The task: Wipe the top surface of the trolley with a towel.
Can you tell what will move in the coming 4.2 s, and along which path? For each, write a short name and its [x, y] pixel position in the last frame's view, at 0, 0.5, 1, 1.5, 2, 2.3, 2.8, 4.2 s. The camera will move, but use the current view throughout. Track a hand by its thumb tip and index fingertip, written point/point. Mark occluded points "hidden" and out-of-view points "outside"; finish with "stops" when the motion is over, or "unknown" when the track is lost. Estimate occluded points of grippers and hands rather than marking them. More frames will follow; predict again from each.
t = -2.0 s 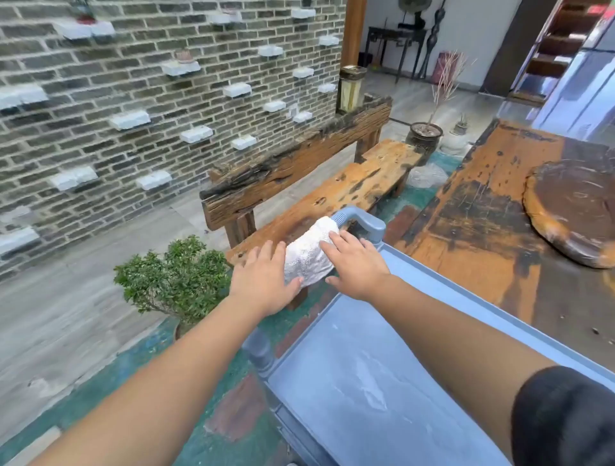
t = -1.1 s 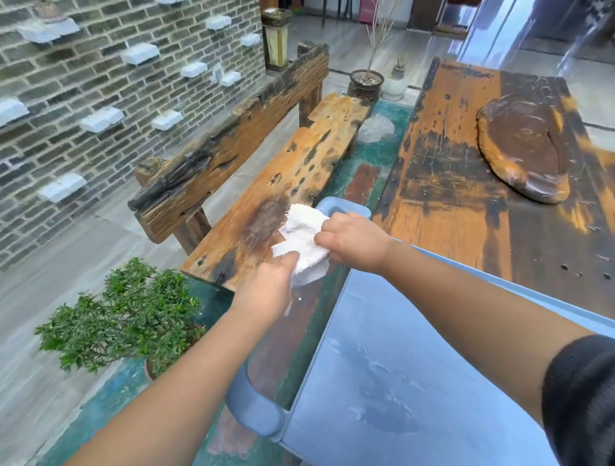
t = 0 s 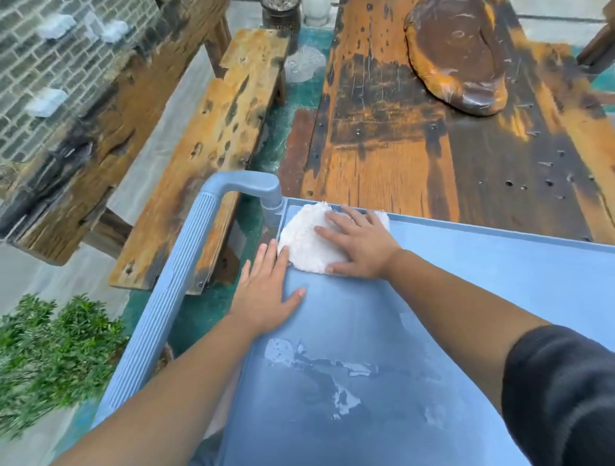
white towel: [327, 236] [331, 265] [306, 374] [302, 420] [369, 432] [369, 421] [388, 295] [377, 434]
left hand: [303, 288]/[286, 245] [303, 287]/[282, 247] [308, 292]/[290, 254] [330, 327]/[330, 289] [329, 324]/[330, 287] [327, 323]/[328, 288] [344, 309]/[325, 275] [347, 314]/[329, 275]
right hand: [326, 267]/[318, 228] [290, 289]/[280, 260] [261, 409]/[261, 369] outside/[253, 416] outside/[328, 415] [332, 459]/[325, 401] [349, 314]/[347, 277] outside/[335, 424]

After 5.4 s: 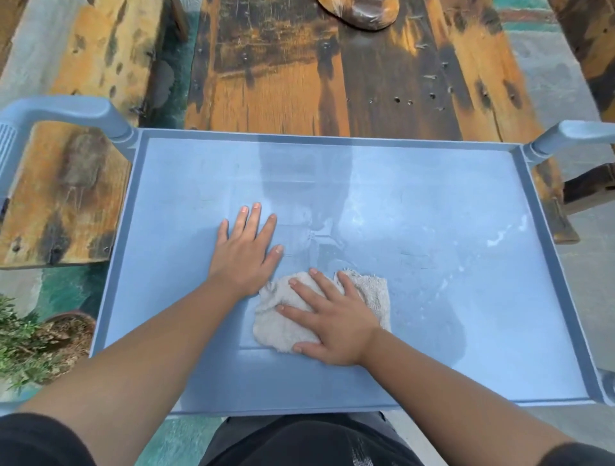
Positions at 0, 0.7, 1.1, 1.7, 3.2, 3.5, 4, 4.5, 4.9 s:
white towel: [321, 311] [327, 199] [342, 177] [337, 188] [360, 328] [412, 325] [415, 264] [403, 185] [406, 218]
left hand: [277, 245]/[270, 216] [280, 246]/[264, 210] [281, 246]/[266, 211] [283, 245]/[267, 210] [322, 261]/[316, 230] [320, 263]/[315, 234] [353, 254]/[342, 223] stops
right hand: [296, 341]/[284, 303] [301, 222]/[293, 193] [307, 177]/[319, 153] [316, 205]/[307, 168] [319, 352]/[325, 305] [372, 348]/[379, 303] [374, 266]/[383, 223] [369, 183]/[375, 151] [373, 224]/[375, 189]

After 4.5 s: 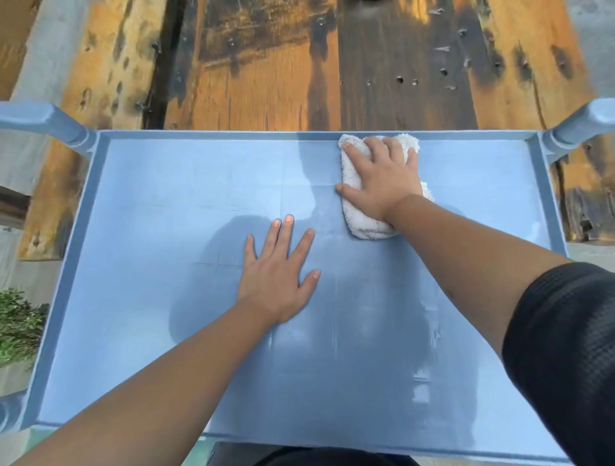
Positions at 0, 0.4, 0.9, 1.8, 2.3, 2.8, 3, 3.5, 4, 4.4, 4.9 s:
white towel: [381, 185] [378, 226] [376, 373] [450, 345] [451, 227] [443, 186] [454, 221] [493, 384] [498, 369] [511, 279] [493, 186]
left hand: [313, 268]/[305, 229] [315, 269]/[307, 230] [317, 269]/[307, 230] [399, 280]/[395, 241] [405, 275]/[394, 230] [407, 277]/[395, 235] [408, 276]/[397, 234] [401, 270]/[394, 233] [444, 273]/[433, 233] stops
right hand: [339, 184]/[349, 146] [338, 233]/[345, 191] [330, 377]/[344, 325] [402, 342]/[418, 293] [409, 227]/[420, 186] [406, 191]/[413, 154] [417, 226]/[421, 188] [443, 384]/[457, 333] [447, 363]/[471, 312] [468, 275]/[490, 231] [461, 183]/[473, 149]

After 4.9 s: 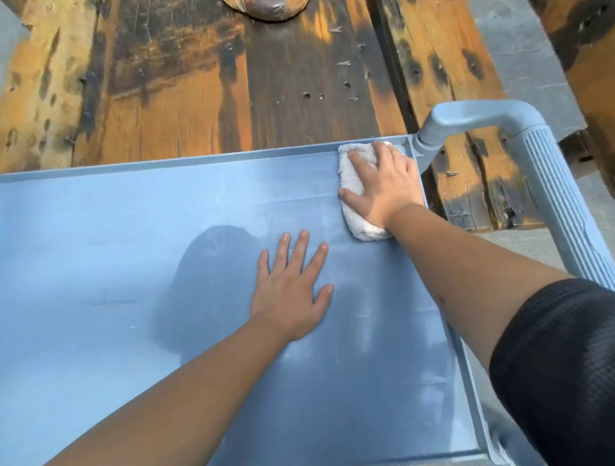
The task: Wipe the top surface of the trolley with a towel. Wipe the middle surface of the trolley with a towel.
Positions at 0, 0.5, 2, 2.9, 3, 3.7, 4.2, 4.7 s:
white towel: [375, 190] [386, 228] [88, 400] outside outside outside outside outside
left hand: [328, 283]/[320, 243] [333, 288]/[325, 244] [26, 455]/[17, 405] outside outside outside outside outside/[88, 451]
right hand: [343, 192]/[354, 157] [348, 240]/[359, 196] [36, 445]/[38, 379] outside/[61, 443] outside outside outside outside/[141, 428]

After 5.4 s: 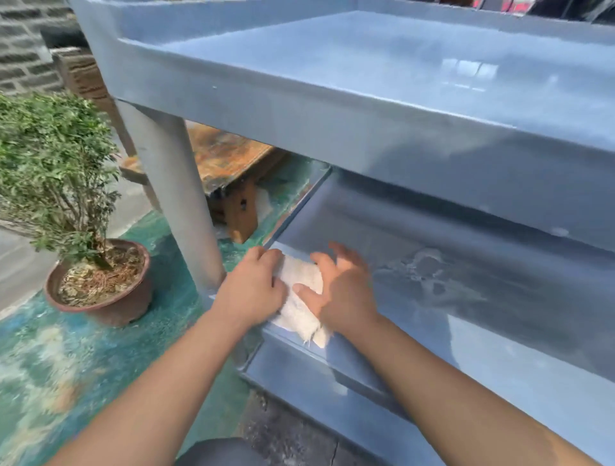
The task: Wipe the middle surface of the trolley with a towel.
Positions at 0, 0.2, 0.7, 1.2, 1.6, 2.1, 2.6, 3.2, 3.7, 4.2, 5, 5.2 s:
white towel: [301, 298] [306, 303] [314, 233] [338, 197] [323, 224] [314, 309] [367, 256] [396, 228] [365, 320] [367, 344] [433, 241] [419, 263]
left hand: [274, 280]/[280, 259] [277, 279]/[282, 257] [310, 288]/[300, 252] [310, 291]/[301, 250] [312, 286]/[295, 246] [306, 281]/[290, 245] [349, 313]/[333, 266] [353, 316]/[332, 265] [346, 302]/[335, 270] [347, 278]/[359, 259] [370, 287]/[358, 253] [369, 285]/[359, 253]
right hand: [299, 285]/[311, 257] [278, 304]/[269, 268] [299, 231]/[300, 208] [331, 188]/[334, 181] [311, 224]/[311, 203] [282, 317]/[276, 271] [354, 259]/[354, 227] [384, 224]/[385, 207] [357, 330]/[342, 289] [362, 359]/[341, 319] [421, 238]/[424, 223] [409, 264]/[411, 238]

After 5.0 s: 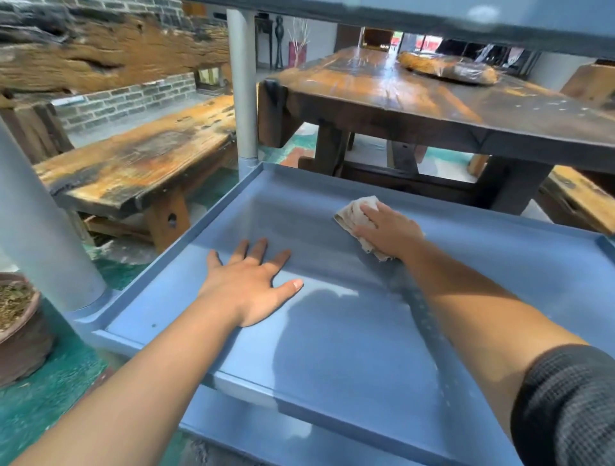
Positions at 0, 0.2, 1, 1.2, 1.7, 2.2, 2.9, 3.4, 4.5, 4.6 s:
white towel: [370, 227] [356, 250] [380, 309] [399, 257] [394, 238] [392, 328] [481, 246] [417, 249] [597, 285] [594, 278]
left hand: [299, 280]/[287, 246] [298, 278]/[288, 246] [345, 265]/[340, 244] [354, 269]/[339, 245] [357, 272]/[342, 244] [350, 264]/[340, 244] [360, 274]/[341, 244] stops
right hand: [357, 224]/[359, 210] [345, 251]/[346, 225] [389, 320]/[365, 281] [396, 267]/[395, 231] [380, 250]/[386, 218] [405, 346]/[385, 309] [441, 242]/[458, 219] [373, 269]/[379, 235] [554, 285]/[564, 261] [551, 274]/[562, 249]

